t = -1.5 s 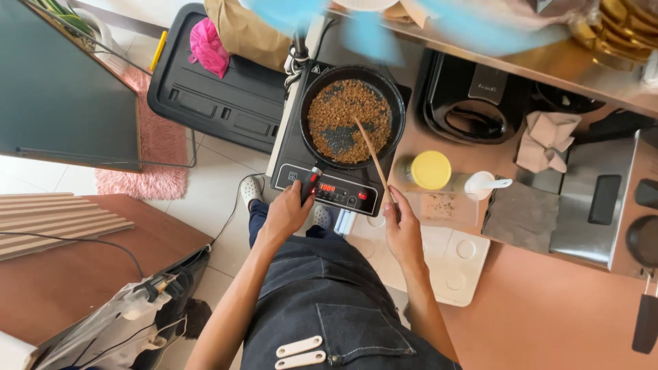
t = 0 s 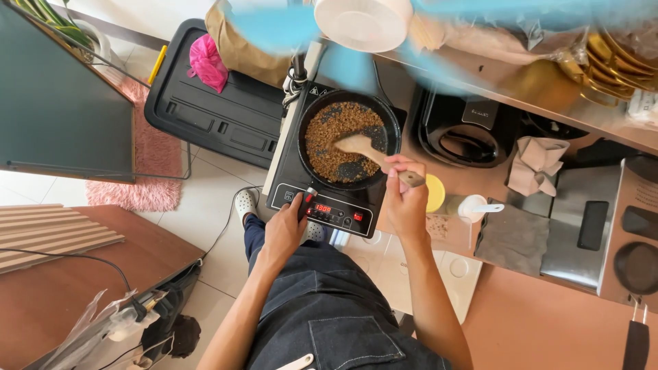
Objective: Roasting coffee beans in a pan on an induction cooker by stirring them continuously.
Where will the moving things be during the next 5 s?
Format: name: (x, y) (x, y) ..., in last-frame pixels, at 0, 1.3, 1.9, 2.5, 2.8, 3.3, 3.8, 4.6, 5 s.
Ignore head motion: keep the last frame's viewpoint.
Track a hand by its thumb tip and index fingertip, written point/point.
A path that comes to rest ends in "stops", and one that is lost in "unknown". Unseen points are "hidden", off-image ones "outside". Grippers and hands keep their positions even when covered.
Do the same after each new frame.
wooden spatula: (378, 158) (391, 185) (383, 172) (387, 196) (394, 194) (385, 175) (372, 165) (374, 193) (348, 198)
right hand: (397, 170)/(401, 168) (406, 189)/(412, 188) (390, 188)/(395, 186) (390, 206)/(396, 204) (397, 218)/(404, 214) (389, 192)/(397, 192) (386, 184)/(392, 181) (376, 210)/(383, 208) (344, 216)/(350, 214)

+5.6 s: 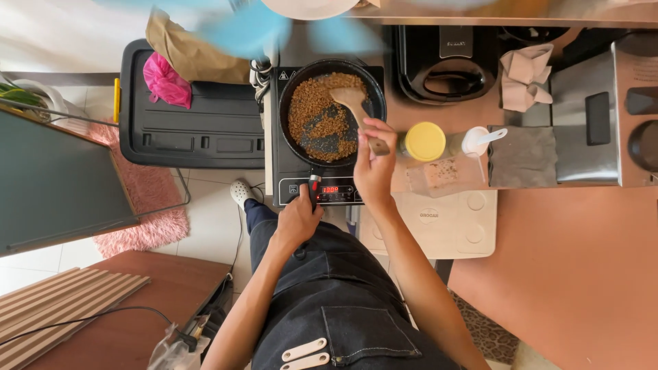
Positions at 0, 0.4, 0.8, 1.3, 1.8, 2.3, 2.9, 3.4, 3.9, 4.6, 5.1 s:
wooden spatula: (361, 117) (387, 108) (336, 104) (372, 99) (346, 101) (395, 157) (377, 154) (364, 130) (370, 148) (311, 146) (340, 117)
right hand: (361, 136)/(367, 132) (396, 119)/(399, 117) (351, 112)/(355, 108) (379, 108)/(385, 104) (356, 119)/(362, 114) (424, 162)/(425, 160) (397, 162)/(404, 159) (384, 141)/(389, 139) (384, 158)/(393, 154) (316, 162)/(325, 158) (357, 114)/(362, 112)

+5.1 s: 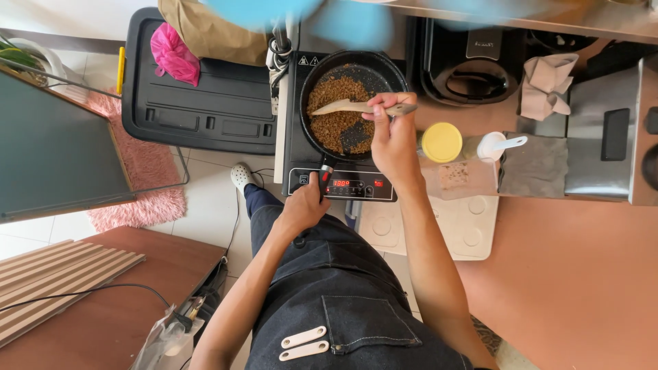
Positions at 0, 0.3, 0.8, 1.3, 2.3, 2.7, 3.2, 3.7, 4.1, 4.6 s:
wooden spatula: (362, 107) (348, 126) (427, 150) (383, 139) (342, 106) (341, 110) (359, 125) (365, 122) (392, 95) (371, 90)
right hand: (380, 105)/(385, 104) (352, 132)/(360, 130) (441, 151)/(449, 149) (391, 146)/(399, 143) (343, 110)/(353, 105) (348, 113)/(357, 110) (364, 128)/(373, 126) (372, 128)/(380, 125) (401, 104)/(408, 103) (388, 104)/(392, 102)

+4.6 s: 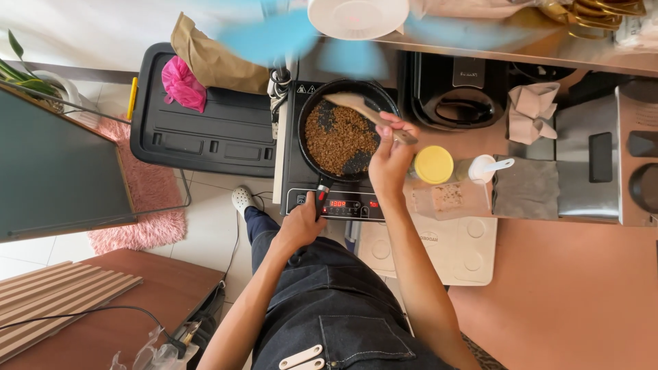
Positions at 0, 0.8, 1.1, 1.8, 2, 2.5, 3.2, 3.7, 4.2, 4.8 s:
wooden spatula: (371, 115) (399, 138) (354, 131) (392, 163) (386, 176) (401, 175) (369, 155) (388, 173) (389, 169) (371, 158)
right hand: (387, 128)/(391, 126) (406, 144)/(411, 139) (370, 141)/(372, 137) (399, 174)/(404, 172) (399, 185)/(406, 182) (412, 189)/(417, 186) (377, 166)/(384, 164) (389, 175)/(397, 170) (395, 171)/(403, 168) (375, 166)/(384, 165)

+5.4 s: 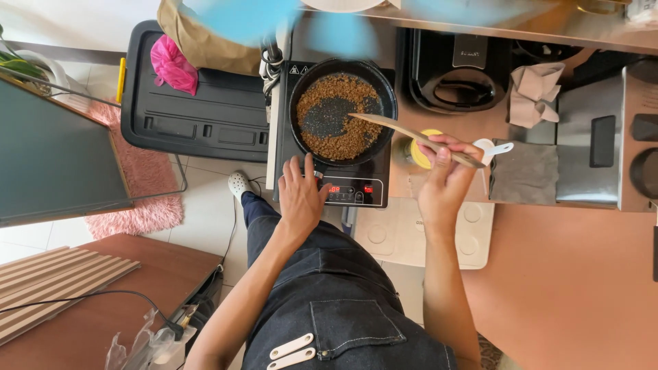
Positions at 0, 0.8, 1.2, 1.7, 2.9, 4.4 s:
wooden spatula: (416, 137) (436, 157) (380, 152) (376, 136) (355, 145) (365, 151)
left hand: (330, 186)/(308, 153) (351, 126)/(339, 88) (318, 196)/(293, 163) (316, 209)/(297, 177) (317, 199)/(303, 174) (318, 193)/(304, 178)
right hand: (438, 148)/(444, 146) (472, 181)/(475, 179) (398, 167)/(406, 164) (392, 149)/(399, 148) (362, 156)/(370, 152) (372, 159)/(380, 157)

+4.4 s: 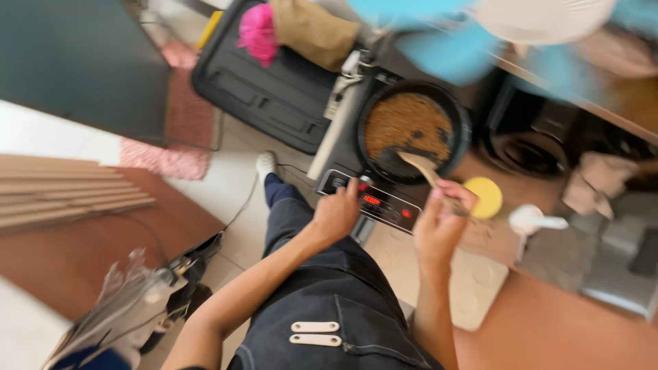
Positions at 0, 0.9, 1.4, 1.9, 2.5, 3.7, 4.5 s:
wooden spatula: (434, 180) (469, 149) (459, 129) (448, 127) (423, 146) (456, 194) (456, 160)
left hand: (359, 200)/(351, 181) (350, 202)/(346, 175) (344, 204)/(346, 174) stops
right hand: (438, 190)/(446, 191) (467, 159)/(470, 161) (455, 136)/(462, 137) (443, 141)/(450, 141) (426, 156)/(433, 154) (461, 199)/(470, 201) (458, 172)/(467, 173)

